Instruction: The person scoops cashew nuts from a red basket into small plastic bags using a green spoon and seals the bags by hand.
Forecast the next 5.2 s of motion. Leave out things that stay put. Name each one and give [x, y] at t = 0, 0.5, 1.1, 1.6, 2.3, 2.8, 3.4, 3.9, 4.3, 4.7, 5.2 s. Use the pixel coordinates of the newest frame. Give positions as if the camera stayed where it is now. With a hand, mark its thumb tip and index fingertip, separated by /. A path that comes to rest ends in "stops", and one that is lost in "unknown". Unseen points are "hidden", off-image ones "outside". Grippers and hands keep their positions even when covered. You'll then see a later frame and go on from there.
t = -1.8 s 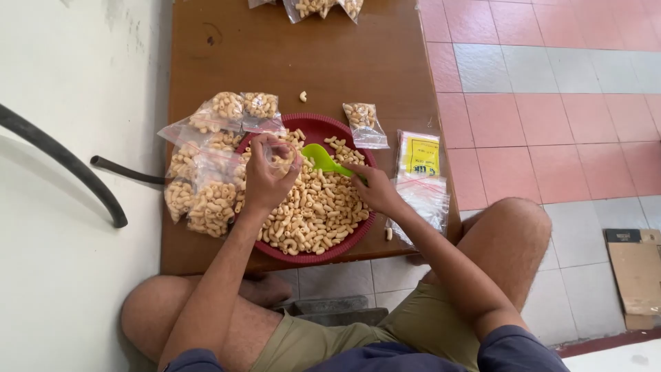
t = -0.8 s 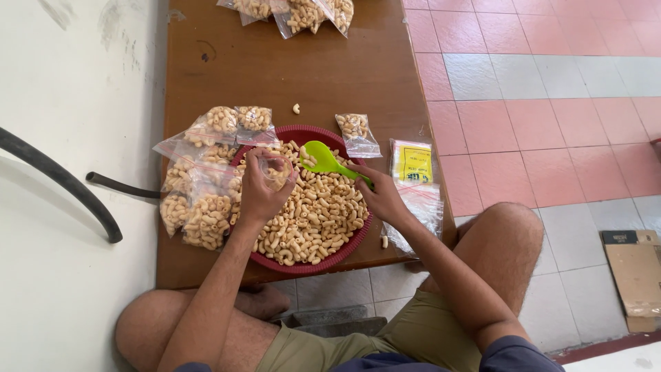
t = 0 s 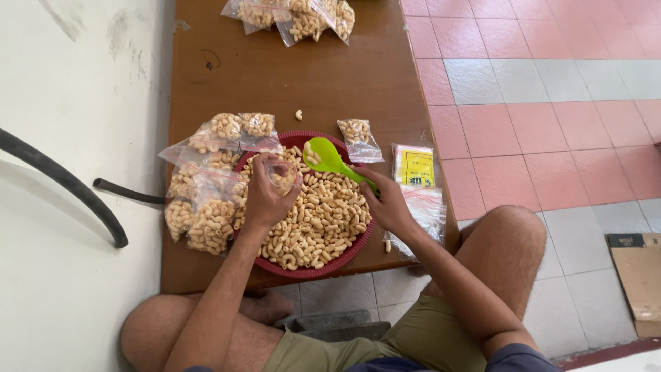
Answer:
green plastic spoon: [334, 161] [315, 151] [299, 162] [337, 155] [321, 177] [309, 160] [312, 170] [325, 159] [310, 158] [313, 154] [319, 161]
left hand: [303, 182]/[277, 159] [303, 188]/[280, 157] [300, 183]/[277, 155] [297, 183]/[276, 156] [296, 179]/[272, 157] [298, 179]/[274, 158] [291, 175]/[265, 153] [291, 179]/[269, 156] [296, 179]/[274, 156] [295, 178]/[273, 156] [283, 174]/[272, 152]
right hand: [364, 183]/[349, 167] [353, 184]/[339, 162] [343, 204]/[324, 179] [363, 180]/[351, 162] [349, 190]/[338, 181] [346, 193]/[336, 169] [333, 180]/[324, 172] [354, 180]/[344, 166] [350, 187]/[338, 166] [351, 185]/[340, 165] [337, 183]/[328, 168]

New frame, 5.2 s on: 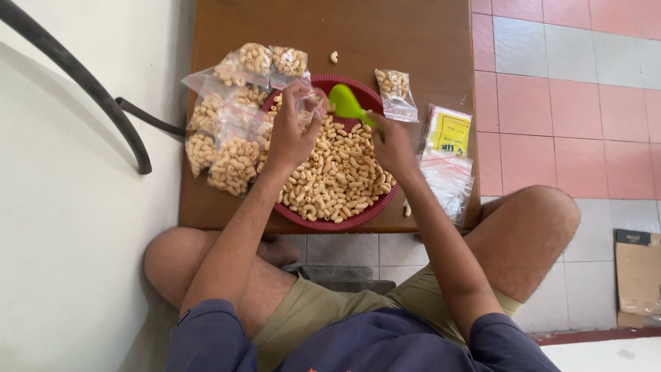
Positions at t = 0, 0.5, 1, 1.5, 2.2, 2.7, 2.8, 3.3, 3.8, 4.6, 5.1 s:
green plastic spoon: [353, 109] [363, 106] [362, 103] [347, 104] [342, 108] [354, 105] [362, 98] [337, 103] [379, 110] [372, 115] [371, 113]
clear zip bag of cashews: [310, 109] [314, 109] [314, 115] [315, 116] [294, 107] [297, 106] [300, 107] [309, 114] [310, 111] [337, 133] [394, 169]
left hand: [320, 115]/[311, 88] [334, 119]/[310, 91] [338, 122]/[312, 94] [338, 124]/[311, 94] [313, 100]/[290, 82] [322, 105]/[294, 82] [326, 109]/[299, 83] [328, 118]/[305, 83] [334, 112]/[316, 93] [360, 140]/[335, 103] [392, 179]/[391, 115]
right hand: [369, 134]/[362, 117] [395, 128]/[380, 112] [399, 134]/[384, 109] [389, 144]/[375, 117] [368, 130]/[360, 111] [387, 124]/[372, 111] [397, 121]/[381, 105] [377, 145]/[363, 117] [411, 140]/[398, 120] [404, 139]/[398, 124] [401, 162]/[400, 143]

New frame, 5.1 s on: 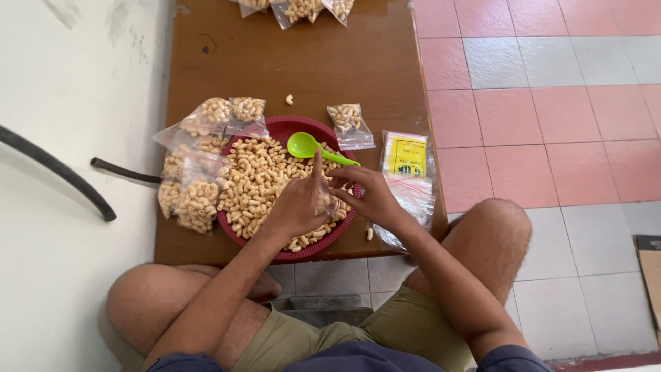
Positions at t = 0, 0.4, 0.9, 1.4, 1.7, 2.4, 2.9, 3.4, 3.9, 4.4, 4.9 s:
green plastic spoon: [316, 151] [316, 151] [316, 151] [316, 151] [307, 143] [290, 163] [295, 151] [289, 135] [284, 159] [257, 140] [289, 142]
clear zip bag of cashews: [327, 200] [334, 203] [322, 185] [262, 157] [234, 163] [231, 157] [251, 156] [248, 155] [235, 150] [241, 152] [234, 148]
left hand: [333, 209]/[320, 151] [332, 215]/[328, 154] [328, 201]/[323, 169] [283, 157]/[261, 143] [256, 159]/[234, 146] [250, 156]/[224, 140] [265, 161]/[244, 141] [262, 158]/[241, 141] [254, 155]/[226, 136] [257, 156]/[234, 138] [248, 152]/[224, 133]
right hand: [331, 193]/[327, 176] [332, 188]/[328, 183] [349, 170]/[341, 159] [350, 166]/[344, 153] [346, 166]/[334, 147] [322, 176]/[315, 162] [328, 173]/[324, 160] [324, 163]/[318, 145] [313, 173]/[307, 160] [302, 170]/[290, 149] [321, 156]/[311, 142]

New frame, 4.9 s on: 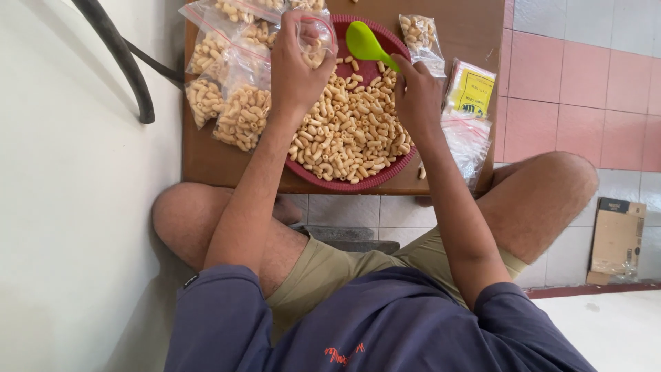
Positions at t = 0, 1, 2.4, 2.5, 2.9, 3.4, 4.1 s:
green plastic spoon: [372, 49] [392, 50] [371, 76] [377, 70] [394, 41] [396, 40] [372, 60]
clear zip bag of cashews: [316, 43] [324, 46] [324, 47] [324, 47] [329, 49] [330, 49] [324, 42]
right hand: [401, 75]/[393, 54] [424, 87]/[414, 68] [401, 98]/[391, 81] [408, 94]/[402, 77] [428, 80]/[424, 57] [431, 79]/[425, 59] [401, 85]/[393, 66]

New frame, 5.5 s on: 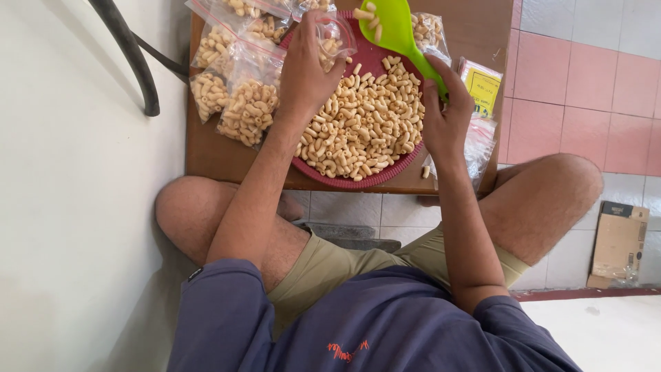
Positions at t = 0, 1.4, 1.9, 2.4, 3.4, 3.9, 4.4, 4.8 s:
green plastic spoon: [400, 38] [356, 68] [395, 46] [390, 22] [388, 50] [396, 27] [398, 47] [368, 72]
clear zip bag of cashews: [333, 43] [321, 32] [327, 34] [331, 37] [325, 33] [333, 39] [323, 29] [324, 33]
left hand: [343, 57]/[326, 15] [332, 41]/[309, 3] [338, 48]/[320, 13] [342, 50]/[324, 15] [337, 47]/[318, 10] [344, 50]/[327, 17] [331, 38]/[320, 14] [337, 43]/[314, 10]
right hand: [431, 79]/[427, 57] [384, 86]/[375, 71] [428, 82]/[421, 63] [425, 70]/[424, 41] [417, 83]/[411, 63] [431, 71]/[428, 43] [426, 80]/[421, 59] [399, 93]/[390, 77]

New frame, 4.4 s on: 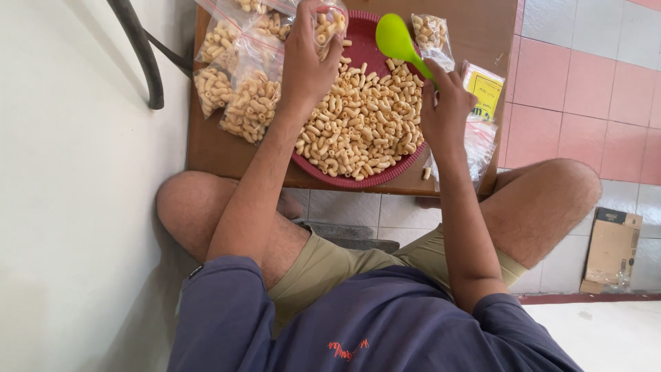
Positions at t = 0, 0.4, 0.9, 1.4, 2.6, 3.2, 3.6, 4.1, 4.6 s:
green plastic spoon: [404, 48] [373, 72] [383, 62] [401, 21] [408, 29] [410, 19] [402, 68] [410, 61] [410, 61]
clear zip bag of cashews: [329, 27] [330, 32] [334, 35] [337, 37] [339, 37] [339, 36] [344, 31] [393, 86] [416, 92]
left hand: [338, 36]/[328, 12] [343, 42]/[322, 7] [347, 46]/outside [350, 49]/[332, 15] [348, 47]/[332, 15] [353, 48]/[331, 13] [360, 41]/[342, 8] [415, 89]/[384, 42] [432, 104]/[403, 59]
right hand: [430, 81]/[426, 60] [403, 93]/[394, 77] [411, 88]/[402, 75] [435, 70]/[433, 40] [444, 71]/[437, 44] [443, 64]/[442, 36] [428, 91]/[422, 75] [379, 146]/[404, 74] [413, 131]/[404, 107]

